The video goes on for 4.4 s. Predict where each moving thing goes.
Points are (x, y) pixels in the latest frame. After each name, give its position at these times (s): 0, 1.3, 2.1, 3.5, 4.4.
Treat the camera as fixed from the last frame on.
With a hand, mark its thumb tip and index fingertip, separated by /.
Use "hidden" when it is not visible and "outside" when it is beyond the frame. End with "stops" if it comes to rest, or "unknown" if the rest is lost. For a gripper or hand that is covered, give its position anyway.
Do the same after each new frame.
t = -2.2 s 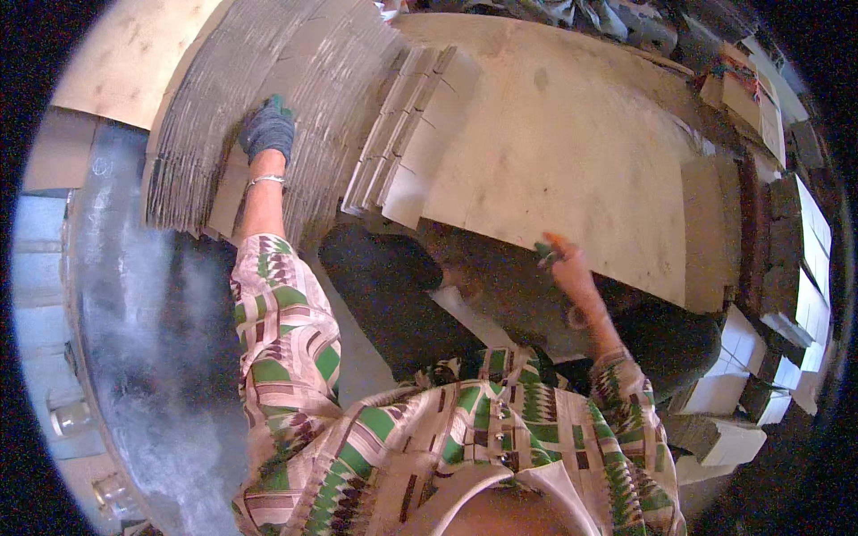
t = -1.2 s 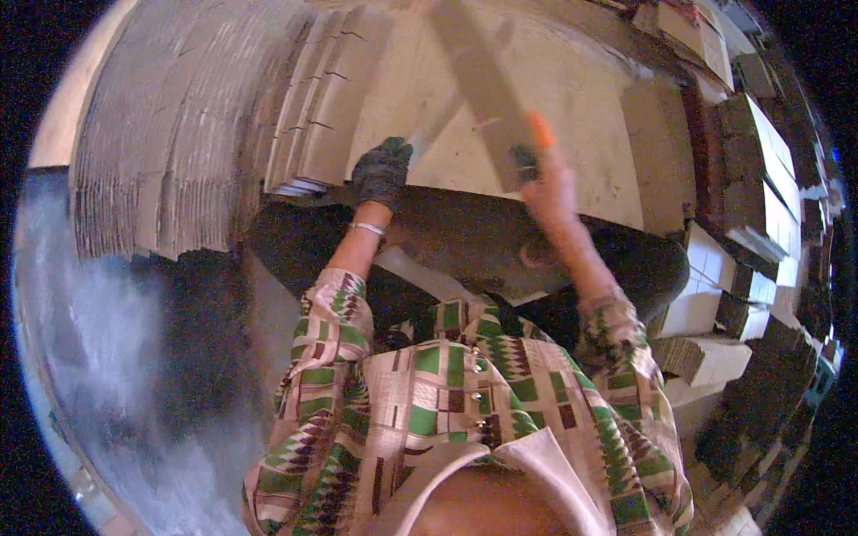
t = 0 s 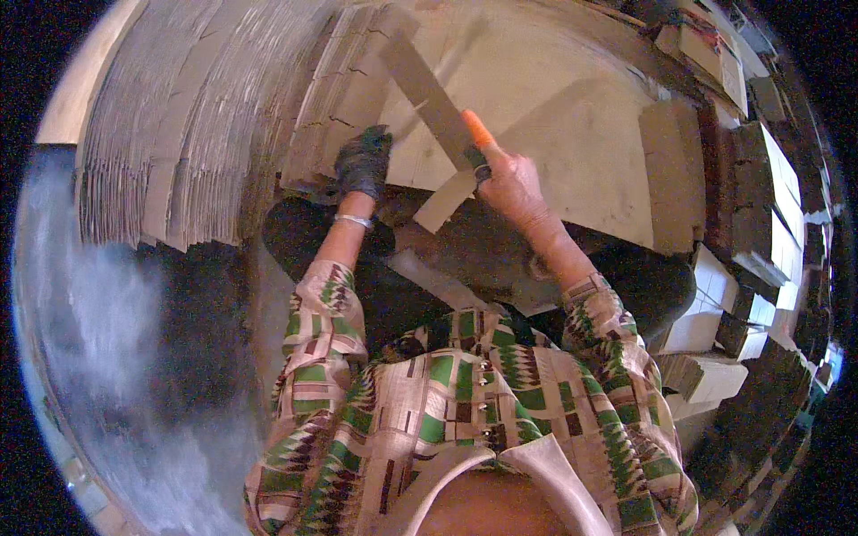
long slotted cardboard strip: (516, 137) (514, 164) (491, 162) (509, 164) (504, 164)
short slotted cardboard strip: (432, 105) (458, 215) (428, 188) (449, 178) (449, 178)
long slotted cardboard strip: (409, 100) (479, 106) (454, 118) (469, 117) (460, 118)
short slotted cardboard strip: hidden (675, 172) (681, 139) (539, 108) (539, 115)
left hand: (390, 140)/(384, 133) (432, 133)/(423, 118) (514, 153)/(503, 146) (489, 112)/(483, 118) (515, 163)/(505, 161)
right hand: (483, 172)/(470, 114) (501, 198)/(489, 173) (680, 187)/(690, 169) (554, 153)/(551, 104) (563, 150)/(551, 103)

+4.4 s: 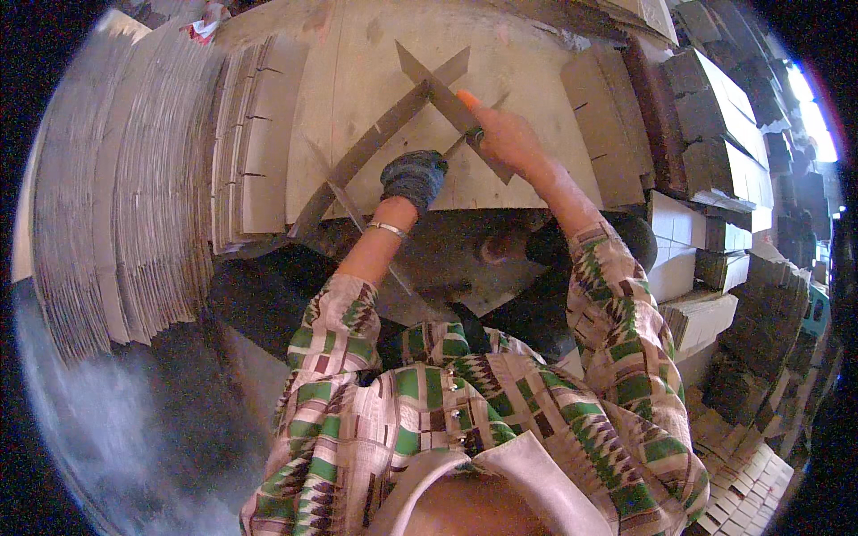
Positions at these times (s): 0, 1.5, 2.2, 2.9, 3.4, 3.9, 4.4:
long slotted cardboard strip: (432, 166) (429, 165) (426, 167) (423, 171) (428, 174) (419, 145) (112, 150)
short slotted cardboard strip: (351, 212) (351, 212) (351, 212) (351, 212) (366, 218) (397, 211) hidden
long slotted cardboard strip: (373, 138) (373, 138) (373, 138) (378, 128) (385, 126) (418, 138) (112, 150)
short slotted cardboard strip: (453, 110) (460, 105) (460, 105) (460, 105) (460, 108) (432, 91) hidden
short slotted cardboard strip: (599, 127) (408, 107) (398, 123) (395, 124) (402, 136) (419, 145) hidden
left hand: (443, 162)/(434, 161) (409, 189)/(407, 186) (412, 185)/(410, 188) (384, 123)/(368, 115) (385, 128)/(363, 108) (425, 170)/(413, 151) (121, 153)/(110, 142)
right hand: (486, 137)/(464, 93) (467, 181)/(455, 123) (445, 180)/(427, 135) (441, 183)/(425, 139) (444, 191)/(424, 145) (421, 168)/(418, 147) (423, 180)/(420, 174)

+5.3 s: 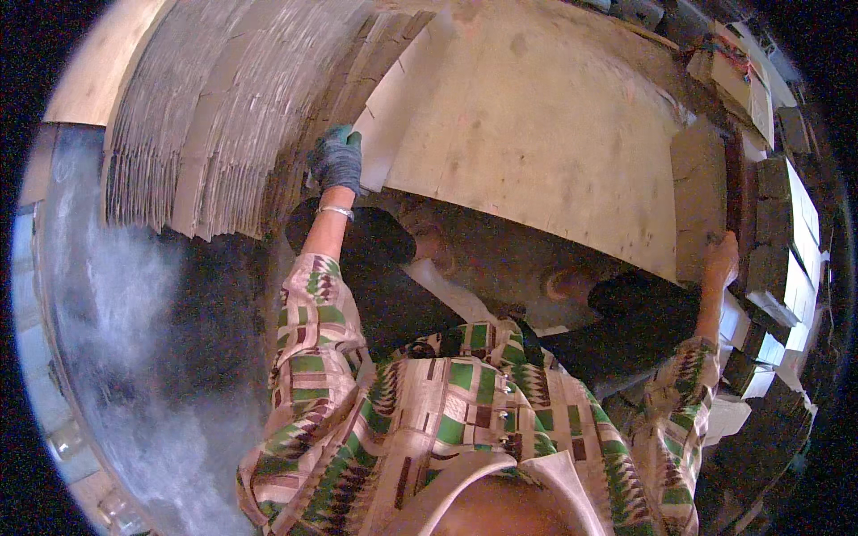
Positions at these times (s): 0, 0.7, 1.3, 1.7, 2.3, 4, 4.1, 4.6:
long slotted cardboard strip: (389, 96) (538, 150) (571, 165) (587, 161) (574, 190) (522, 164) (524, 164) (534, 176)
short slotted cardboard strip: (694, 201) (542, 119) (522, 146) (512, 133) (497, 154) (449, 205) (446, 197) (455, 196)
long slotted cardboard strip: hidden (393, 94) (393, 94) (397, 87) (527, 130) (483, 125) stops
short slotted cardboard strip: hidden hidden hidden hidden (696, 203) (718, 168) (651, 129) (588, 107)
left hand: (359, 135)/(349, 130) (490, 178)/(488, 172) (452, 153)/(413, 111) (371, 126)/(360, 119) (472, 161)/(469, 159) (543, 155)/(535, 147) (543, 157)/(534, 153) (549, 125)/(536, 110)
right hand: (714, 237)/(723, 235) (563, 205)/(577, 148) (563, 202)/(563, 153) (534, 176)/(528, 125) (521, 200)/(510, 154) (702, 205)/(716, 188) (652, 185)/(669, 149) (591, 178)/(601, 133)

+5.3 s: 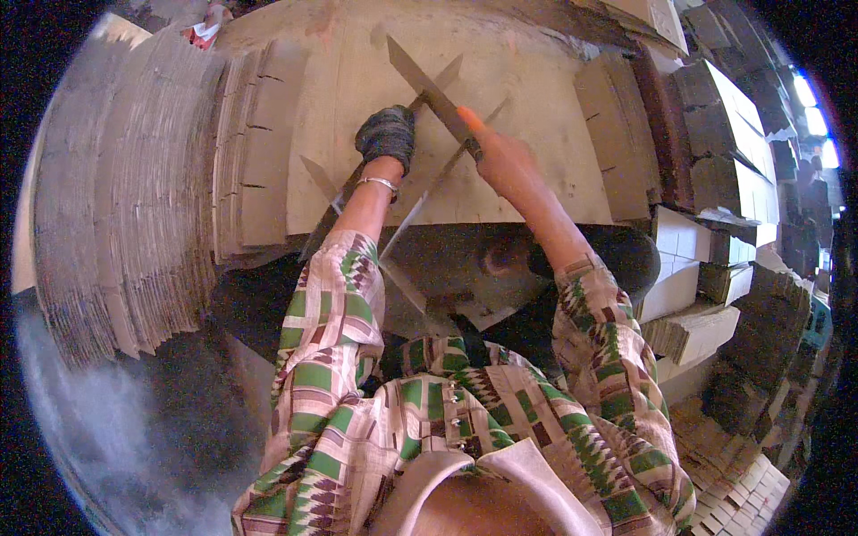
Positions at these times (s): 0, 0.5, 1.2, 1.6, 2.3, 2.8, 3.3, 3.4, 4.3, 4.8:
long slotted cardboard strip: (436, 181) (436, 181) (444, 174) (444, 180) (443, 167) (446, 168) (440, 180) (446, 173) (235, 119) (117, 155)
short slotted cardboard strip: (359, 234) (359, 234) (359, 234) (381, 233) (371, 233) (371, 233) (371, 233) (386, 228) hidden hidden
long slotted cardboard strip: (382, 145) (382, 142) (388, 138) (388, 138) (388, 138) (388, 138) (388, 138) (396, 132) (238, 117) (119, 154)
short slotted cardboard strip: (440, 105) (447, 118) (460, 129) (476, 128) (476, 128) (476, 128) (476, 128) (472, 117) hidden hidden
short slotted cardboard strip: hidden hidden (617, 141) (620, 134) (452, 112) (413, 132) (425, 157) (428, 154) hidden hidden
left hand: (405, 118)/(401, 122) (418, 111)/(405, 118) (451, 168)/(442, 170) (427, 204)/(413, 187) (433, 181)/(427, 183) (435, 182)/(432, 185) (393, 159)/(361, 145) (378, 152)/(344, 148) (207, 129)/(209, 126) (105, 158)/(104, 152)
right hand: (486, 154)/(466, 111) (481, 144)/(463, 108) (486, 156)/(472, 120) (615, 161)/(628, 145) (500, 178)/(501, 120) (476, 186)/(454, 141) (502, 169)/(502, 126) (519, 159)/(526, 127) (422, 150)/(408, 150) (434, 202)/(427, 196)

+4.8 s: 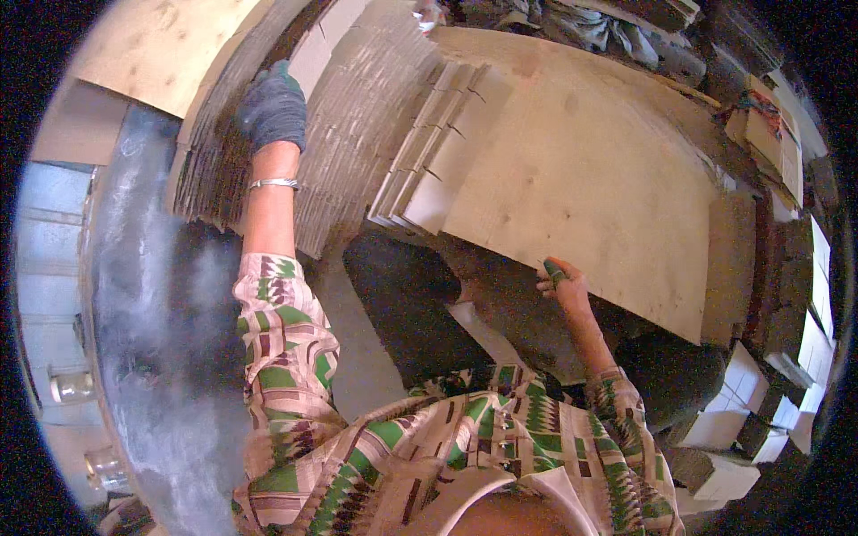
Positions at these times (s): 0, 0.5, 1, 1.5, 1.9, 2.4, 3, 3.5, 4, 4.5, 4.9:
long slotted cardboard strip: (288, 87) (289, 116) (276, 130) hidden hidden hidden hidden hidden hidden hidden hidden
long slotted cardboard strip: (288, 87) (289, 115) (276, 130) hidden hidden hidden hidden hidden hidden hidden hidden
long slotted cardboard strip: hidden (451, 152) (447, 146) (482, 166) (593, 224) (598, 221) (599, 237) (607, 249) (576, 242) (578, 237) (567, 227)
short slotted cardboard strip: hidden (726, 265) (725, 266) (641, 205) (544, 212) (541, 201) (537, 195) (545, 225) (512, 273) (517, 256) (494, 249)
long slotted cardboard strip: hidden hidden hidden hidden (452, 156) (439, 145) (561, 191) (563, 199) (561, 183) stops
short slotted cardboard strip: hidden hidden hidden hidden hidden hidden hidden hidden (728, 263) (727, 257) (723, 213)
left hand: (278, 82)/(278, 77) (284, 124)/(281, 117) (419, 193)/(398, 164) (457, 199)/(450, 194) (538, 254)/(537, 244) (418, 192)/(403, 168) (510, 216)/(510, 210) (529, 214)/(513, 192) (517, 196)/(512, 190) (568, 216)/(560, 186) (584, 221)/(576, 214)
right hand: (547, 265)/(543, 257) (549, 280)/(545, 267) (726, 299)/(742, 285) (651, 270)/(668, 230) (571, 272)/(567, 228) (566, 236)/(566, 193) (564, 259)/(562, 204) (573, 263)/(569, 221) (557, 269)/(550, 247) (727, 297)/(738, 293) (718, 256)/(735, 237)

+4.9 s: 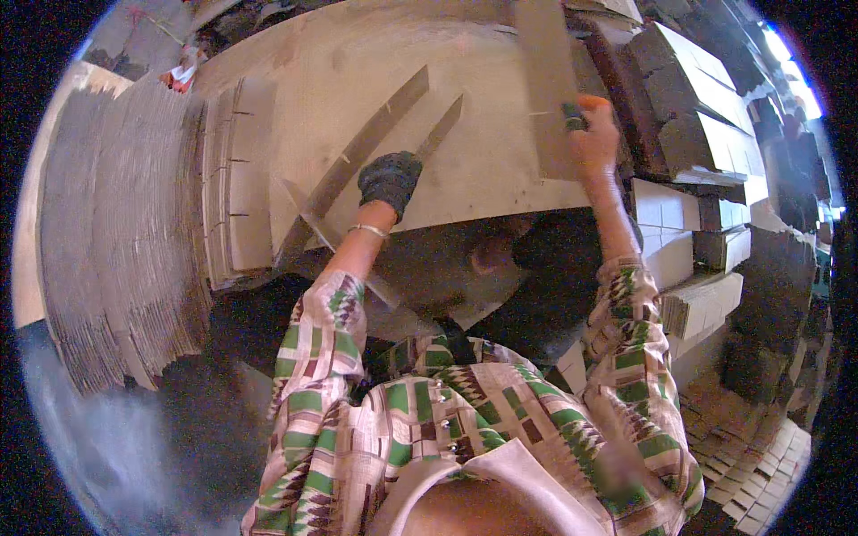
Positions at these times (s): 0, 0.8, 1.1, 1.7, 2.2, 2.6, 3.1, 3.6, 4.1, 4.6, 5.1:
long slotted cardboard strip: (402, 181) (415, 173) (406, 185) (406, 185) (414, 185) (413, 189) (398, 194) (413, 188) (419, 186) (406, 189) (161, 124)
short slotted cardboard strip: (335, 248) (329, 238) (329, 238) (329, 238) (329, 238) (344, 249) (342, 244) (350, 217) (350, 217) (364, 236) hidden
long slotted cardboard strip: (351, 158) (351, 158) (350, 156) (350, 160) (354, 160) (354, 160) (354, 160) (354, 160) (354, 160) (380, 150) (162, 124)
short slotted cardboard strip: (550, 83) (412, 119) (408, 117) (409, 129) (415, 131) (426, 136) (426, 136) (426, 136) (426, 136) (428, 128) hidden
short slotted cardboard strip: hidden hidden hidden hidden (578, 118) (578, 118) (543, 89) (378, 148) (384, 158) (398, 181) hidden
left hand: (417, 166)/(408, 164) (425, 170)/(418, 173) (379, 133)/(363, 132) (383, 145)/(367, 134) (422, 179)/(417, 183) (402, 202)/(381, 185) (384, 219)/(377, 214) (397, 208)/(397, 210) (410, 201)/(403, 205) (373, 187)/(340, 170) (160, 185)/(149, 173)
right hand: (568, 123)/(577, 98) (457, 153)/(437, 118) (461, 169)/(435, 122) (445, 150)/(421, 115) (456, 160)/(426, 122) (568, 143)/(575, 119) (562, 124)/(566, 90) (433, 198)/(405, 153) (429, 200)/(403, 158) (444, 178)/(440, 153) (410, 189)/(406, 175)

